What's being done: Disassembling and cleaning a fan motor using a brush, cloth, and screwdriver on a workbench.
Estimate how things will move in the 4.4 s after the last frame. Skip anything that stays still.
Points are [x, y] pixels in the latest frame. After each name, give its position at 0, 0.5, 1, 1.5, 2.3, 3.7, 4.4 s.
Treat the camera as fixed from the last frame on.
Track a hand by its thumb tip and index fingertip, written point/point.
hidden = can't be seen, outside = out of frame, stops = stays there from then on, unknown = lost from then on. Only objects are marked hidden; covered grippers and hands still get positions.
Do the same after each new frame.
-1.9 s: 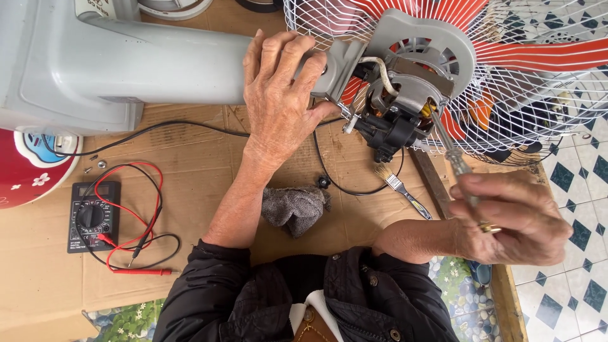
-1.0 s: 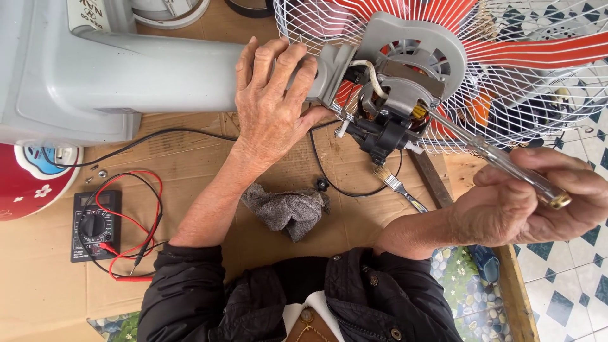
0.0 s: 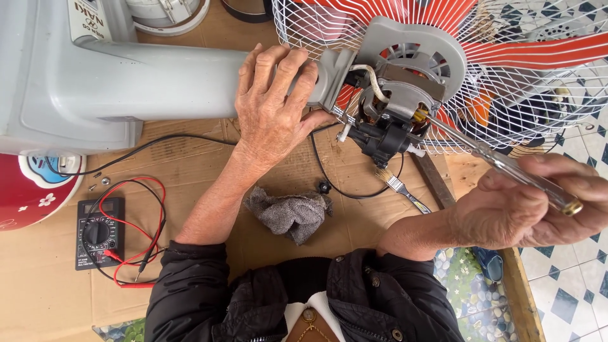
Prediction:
clear-handled tester screwdriver: [502, 162] [504, 163] [498, 139] [478, 117] [451, 124] [483, 185] [481, 183]
left hand: [351, 113]/[311, 68] [353, 113]/[312, 69] [351, 114]/[312, 68] [350, 117]/[311, 71] [351, 117]/[311, 71] [348, 120]/[310, 70] [344, 121]/[302, 75]
right hand: [542, 182]/[573, 188] [551, 184]/[582, 194] [546, 147]/[583, 144] [514, 118]/[531, 106] [468, 129]/[482, 111] [495, 208]/[505, 197] [493, 203]/[502, 193]

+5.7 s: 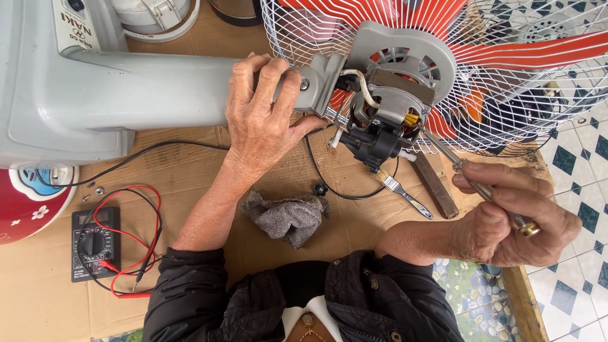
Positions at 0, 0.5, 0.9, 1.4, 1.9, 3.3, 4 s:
clear-handled tester screwdriver: [476, 183] [455, 174] [462, 179] [474, 185] [471, 181] stops
right hand: [493, 205]/[500, 195] [453, 201]/[459, 190] [457, 199]/[480, 192] [475, 201]/[497, 196] [479, 201]/[506, 196] [471, 194]/[489, 189] [460, 199]/[506, 199]

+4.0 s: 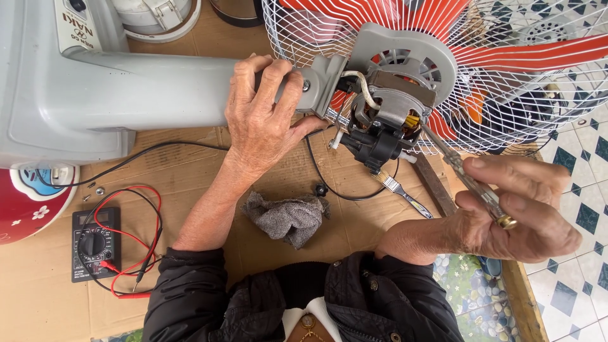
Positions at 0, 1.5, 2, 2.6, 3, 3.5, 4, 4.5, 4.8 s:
clear-handled tester screwdriver: [467, 179] [478, 172] [479, 177] [476, 171] [482, 172] [482, 164] [497, 181] [470, 161] [481, 174]
right hand: [458, 200]/[504, 200] [492, 182]/[549, 213] [496, 185]/[564, 216] [489, 178]/[549, 211] [498, 178]/[558, 207] [499, 176]/[560, 202] [533, 200]/[580, 231] [495, 180]/[549, 203] [505, 188]/[563, 225]

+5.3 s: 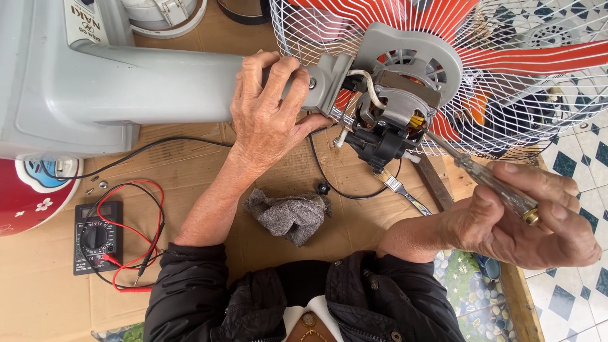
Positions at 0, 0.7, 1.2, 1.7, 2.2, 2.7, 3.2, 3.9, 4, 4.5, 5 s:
right hand: [495, 179]/[552, 212] [493, 182]/[553, 222] [480, 181]/[540, 234] [481, 185]/[538, 232] [484, 191]/[541, 235] [488, 183]/[545, 228] [486, 178]/[539, 232] [489, 179]/[544, 231] [488, 183]/[545, 232] [499, 181]/[555, 229] [495, 179]/[553, 226]

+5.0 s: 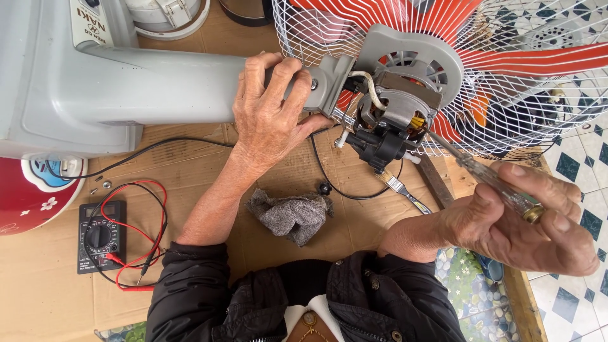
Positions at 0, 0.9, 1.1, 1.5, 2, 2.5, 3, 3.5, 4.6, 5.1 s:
clear-handled tester screwdriver: [483, 172] [487, 162] [499, 160] [473, 140] [442, 121] [435, 118] [425, 111] [434, 87] [466, 49] [483, 99]
grey electric fan with red blades: [324, 82] [319, 82] [316, 83] [317, 82] [318, 82] [312, 88] [310, 90] [315, 77] [328, 61] [327, 61]
left hand: [347, 121]/[303, 80] [340, 115]/[305, 69] [335, 121]/[304, 69] [335, 121]/[305, 72] [339, 116]/[305, 72] [318, 126]/[284, 86] [319, 121]/[295, 76] [322, 105]/[300, 58] [361, 97]/[337, 40] [357, 84]/[334, 40]
right hand: [496, 178]/[554, 225] [513, 168]/[568, 209] [509, 221]/[537, 181] [507, 144]/[585, 179] [447, 118]/[508, 132] [457, 118]/[519, 120] [446, 110]/[500, 102] [463, 84]/[520, 76] [499, 36]/outside [513, 104]/[544, 78]

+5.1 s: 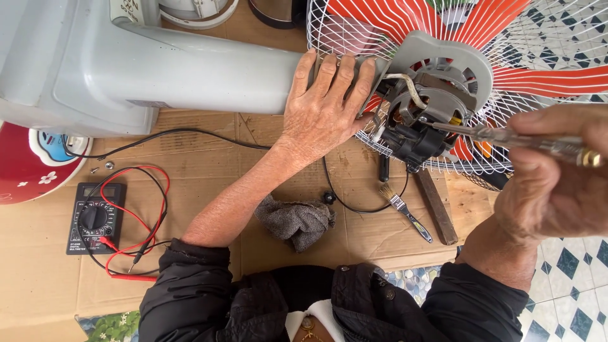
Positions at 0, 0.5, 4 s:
clear-handled tester screwdriver: [508, 140] [481, 156] [407, 168]
right hand: [536, 149]/[570, 130] [487, 163]/[537, 166] [443, 150]/[412, 138]

